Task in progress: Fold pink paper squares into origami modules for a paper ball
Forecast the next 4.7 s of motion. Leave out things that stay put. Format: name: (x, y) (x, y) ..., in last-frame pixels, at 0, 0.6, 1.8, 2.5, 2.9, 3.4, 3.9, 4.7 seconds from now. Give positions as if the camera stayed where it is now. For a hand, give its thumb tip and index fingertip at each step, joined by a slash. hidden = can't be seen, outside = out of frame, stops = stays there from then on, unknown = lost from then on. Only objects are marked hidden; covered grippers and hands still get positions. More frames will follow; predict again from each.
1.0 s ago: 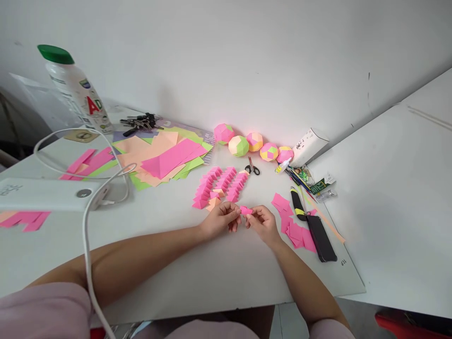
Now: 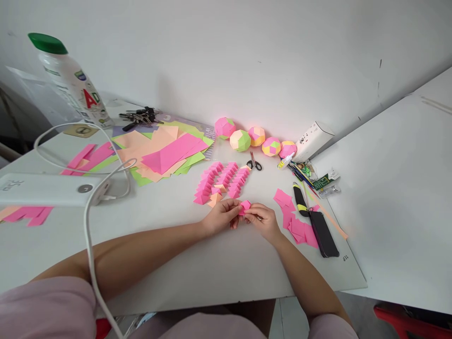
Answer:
left hand: (246, 206)/(245, 212) (248, 215)/(249, 214) (246, 211)/(237, 213) (244, 210)/(248, 206) (245, 215)/(252, 207) (244, 219)/(252, 209) (245, 208)/(248, 206) (248, 241)/(247, 244)
right hand: (247, 215)/(243, 215) (246, 215)/(249, 209) (247, 216)/(246, 206) (244, 217)/(242, 217) (245, 215)/(249, 214) (245, 220)/(248, 207) (247, 217)/(244, 213) (250, 206)/(249, 207)

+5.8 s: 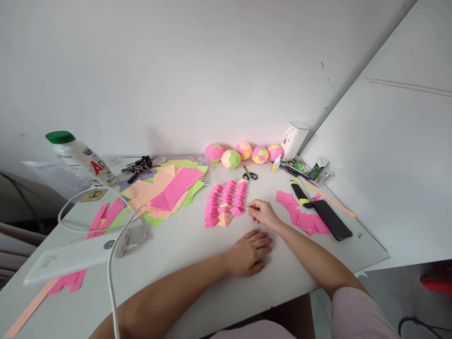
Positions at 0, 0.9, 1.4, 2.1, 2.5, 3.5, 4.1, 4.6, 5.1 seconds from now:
pink paper square: (285, 199) (279, 199) (253, 215) (252, 217) stops
left hand: (265, 266)/(273, 253) (266, 259)/(271, 257) (249, 215)/(255, 218) (256, 228)/(257, 221) (254, 223)/(254, 227) stops
right hand: (248, 207)/(247, 209) (285, 203)/(277, 199) (256, 221)/(252, 225) (258, 213)/(257, 217) (257, 215)/(258, 216) (257, 216)/(256, 211) stops

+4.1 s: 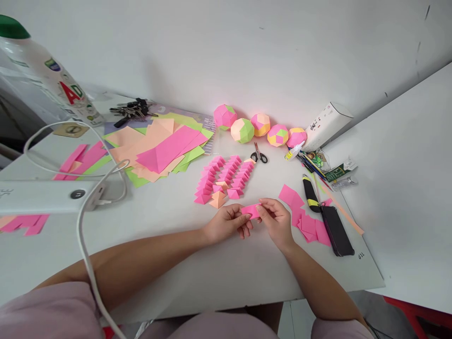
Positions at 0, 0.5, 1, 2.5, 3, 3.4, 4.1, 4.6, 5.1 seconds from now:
pink paper square: (250, 212) (251, 213) (253, 214) (250, 213) (248, 210) (249, 212) (248, 210) (259, 207) (250, 210)
left hand: (252, 215)/(249, 221) (253, 215)/(249, 220) (253, 217)/(251, 222) (255, 220)/(251, 228) (254, 217)/(250, 226) (254, 218)/(248, 225) (254, 217)/(249, 226) (250, 212)/(244, 218) (245, 201)/(249, 215)
right hand: (258, 207)/(259, 203) (259, 207)/(259, 204) (260, 205)/(259, 203) (257, 208)/(257, 217) (252, 213)/(252, 218) (251, 222)/(252, 222) (250, 217)/(246, 221) (259, 211)/(260, 218) (251, 213)/(250, 221)

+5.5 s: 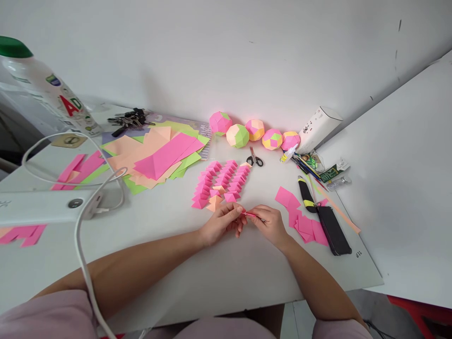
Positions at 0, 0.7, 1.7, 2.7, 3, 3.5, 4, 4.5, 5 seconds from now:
left hand: (243, 208)/(244, 214) (246, 213)/(245, 215) (245, 208)/(243, 216) (247, 214)/(249, 216) (248, 215)/(249, 217) (249, 215)/(248, 217) (248, 215)/(248, 218) (249, 213)/(245, 220) (250, 219)/(249, 227)

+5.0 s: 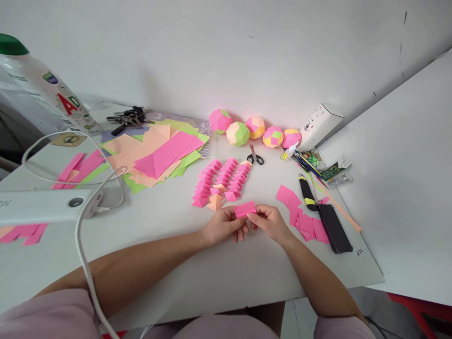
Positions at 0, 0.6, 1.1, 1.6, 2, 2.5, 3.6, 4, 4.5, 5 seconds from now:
pink paper square: (245, 209) (247, 214) (245, 211) (244, 211) (249, 209) (256, 205) (251, 210) (247, 213) (249, 217) (248, 221)
left hand: (251, 217)/(250, 226) (251, 223)/(247, 227) (251, 217)/(244, 232) (251, 218)/(246, 231) (250, 218)/(248, 224) (247, 215)/(241, 219) (248, 213)/(246, 208) (250, 215)/(250, 214) (248, 213)/(240, 216) (246, 219)/(252, 210)
right hand: (248, 214)/(249, 220) (250, 225)/(244, 221) (258, 217)/(259, 218) (247, 218)/(245, 228) (251, 216)/(252, 223) (258, 212)/(259, 220) (259, 212)/(248, 205) (254, 210)/(253, 212) (254, 216)/(259, 220) (252, 219)/(259, 222)

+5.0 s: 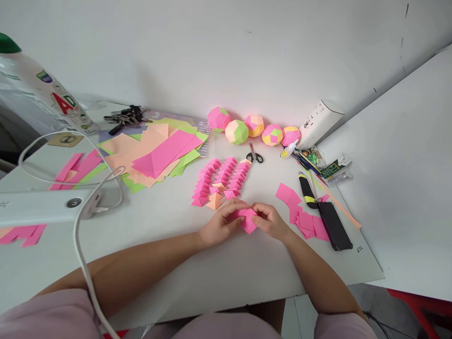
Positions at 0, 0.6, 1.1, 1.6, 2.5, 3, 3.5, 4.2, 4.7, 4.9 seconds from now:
left hand: (245, 217)/(251, 208) (246, 215)/(251, 206) (247, 215)/(252, 212) (247, 216)/(252, 214) (249, 218)/(250, 209) (249, 218)/(251, 211) (247, 212)/(245, 206) (246, 212)/(243, 212) stops
right hand: (251, 218)/(259, 221) (250, 211)/(251, 217) (249, 211)/(250, 207) (250, 212)/(251, 212) (254, 207)/(255, 212) (249, 212)/(247, 209) (249, 213)/(245, 210) (249, 214)/(247, 218) stops

